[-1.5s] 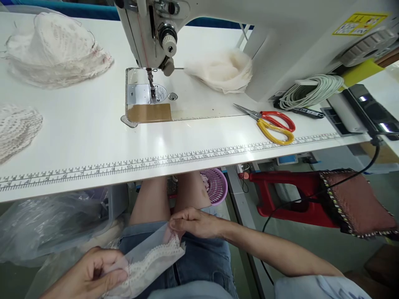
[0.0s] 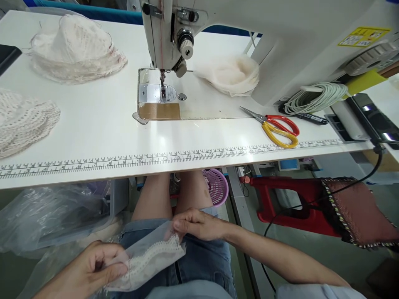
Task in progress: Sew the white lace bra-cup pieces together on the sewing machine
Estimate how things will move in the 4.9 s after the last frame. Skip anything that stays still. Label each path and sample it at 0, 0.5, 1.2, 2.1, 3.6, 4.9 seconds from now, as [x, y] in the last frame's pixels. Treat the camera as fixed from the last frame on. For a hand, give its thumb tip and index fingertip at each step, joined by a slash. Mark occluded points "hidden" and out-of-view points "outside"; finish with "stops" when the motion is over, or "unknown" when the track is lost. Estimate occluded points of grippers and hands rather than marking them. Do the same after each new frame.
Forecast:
white lace bra-cup piece: [148, 257] [146, 255] [139, 255] [139, 255] [137, 253] [148, 257]
left hand: [130, 258]/[115, 281] [130, 255]/[119, 275] [129, 247]/[119, 266] [131, 259]/[140, 248] [129, 256]/[138, 242] [158, 254]/[153, 263]
right hand: [177, 224]/[165, 241] [183, 276]/[169, 228] [175, 234]/[172, 222] [167, 248]/[169, 230] [165, 243]/[170, 231] [165, 243]/[168, 239]

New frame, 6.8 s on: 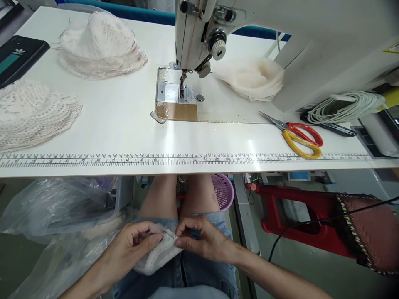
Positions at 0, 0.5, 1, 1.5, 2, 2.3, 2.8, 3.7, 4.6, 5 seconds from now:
white lace bra-cup piece: [158, 252] [158, 253] [157, 252] [157, 251] [157, 251] [158, 251] [154, 246] [199, 197] [191, 226] [185, 222]
left hand: [166, 234]/[165, 246] [165, 233]/[169, 235] [166, 233]/[169, 239] [165, 231]/[169, 238] [164, 229]/[168, 235] [163, 230]/[168, 235] [161, 223]/[158, 234] [168, 133]/[172, 111] [208, 215]/[194, 225] [201, 214]/[183, 224]
right hand: [175, 243]/[177, 244] [175, 243]/[176, 244] [175, 242]/[177, 244] [174, 239]/[176, 243] [171, 235]/[174, 241] [171, 238]/[172, 238] [169, 240]/[175, 238] [204, 170]/[206, 171] [192, 213]/[199, 205] [192, 210]/[192, 208]

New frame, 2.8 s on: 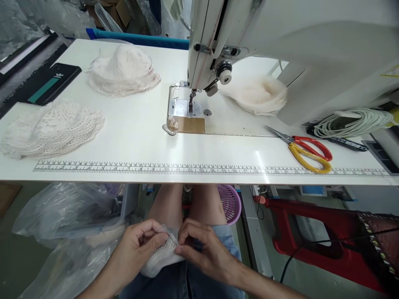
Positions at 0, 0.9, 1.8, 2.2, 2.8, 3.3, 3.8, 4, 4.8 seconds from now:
white lace bra-cup piece: [162, 255] [210, 206] [199, 235] [193, 231] [191, 235] [194, 236] [195, 232] [195, 229] [197, 240]
left hand: [169, 231]/[165, 243] [180, 146]/[184, 126] [216, 225]/[202, 236] [209, 224]/[191, 233] [204, 224]/[185, 232] [215, 227]/[199, 235] [216, 227]/[201, 231] [211, 224]/[202, 223] [198, 242]/[204, 197]
right hand: [177, 249]/[182, 248] [214, 181]/[216, 182] [201, 222]/[207, 215] [200, 219]/[200, 217] [238, 207]/[236, 214] [206, 221]/[207, 221] [212, 234]/[211, 217] [202, 227]/[219, 238] [220, 248]/[209, 266]

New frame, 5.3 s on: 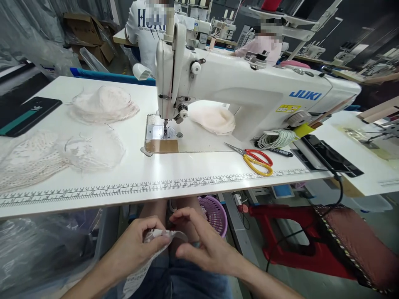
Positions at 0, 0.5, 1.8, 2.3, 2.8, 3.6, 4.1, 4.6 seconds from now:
white lace bra-cup piece: [152, 253] [162, 246] [139, 152] [148, 142] [154, 140] [155, 129] [133, 124] [140, 122]
left hand: [171, 235]/[163, 245] [172, 235]/[167, 243] [150, 134]/[148, 134] unknown
right hand: [174, 250]/[174, 218] [176, 241]/[177, 239] [164, 154]/[168, 161] [176, 143]/[168, 143] [172, 146]/[167, 144] [176, 144]/[171, 146] [173, 143]/[168, 138] [174, 143]/[169, 140]

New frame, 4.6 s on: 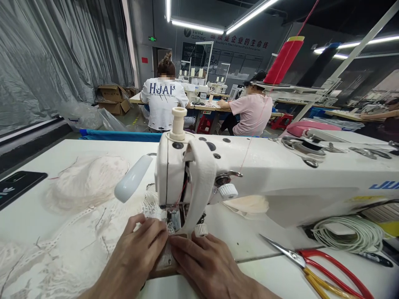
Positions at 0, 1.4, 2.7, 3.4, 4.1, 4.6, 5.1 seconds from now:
white lace bra-cup piece: [128, 218] [117, 213] [177, 277] hidden hidden hidden hidden
left hand: [159, 236]/[169, 239] [159, 223]/[170, 222] outside unknown
right hand: [178, 262]/[170, 250] [180, 257]/[170, 245] outside unknown

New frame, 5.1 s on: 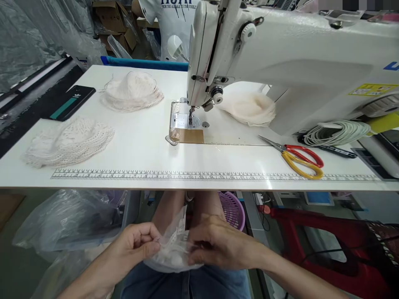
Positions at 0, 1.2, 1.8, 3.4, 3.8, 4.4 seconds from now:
white lace bra-cup piece: [173, 249] [169, 251] [166, 258] [172, 249] [172, 251] [163, 250]
left hand: [166, 239]/[161, 249] [167, 259]/[166, 259] [168, 267]/[168, 264] [167, 257]/[157, 262] [160, 257]/[149, 270] [156, 259]/[141, 264]
right hand: [190, 267]/[196, 257] [177, 252]/[177, 251] [180, 262]/[178, 256] [200, 268]/[188, 240] [195, 255]/[185, 244] [183, 247]/[184, 231]

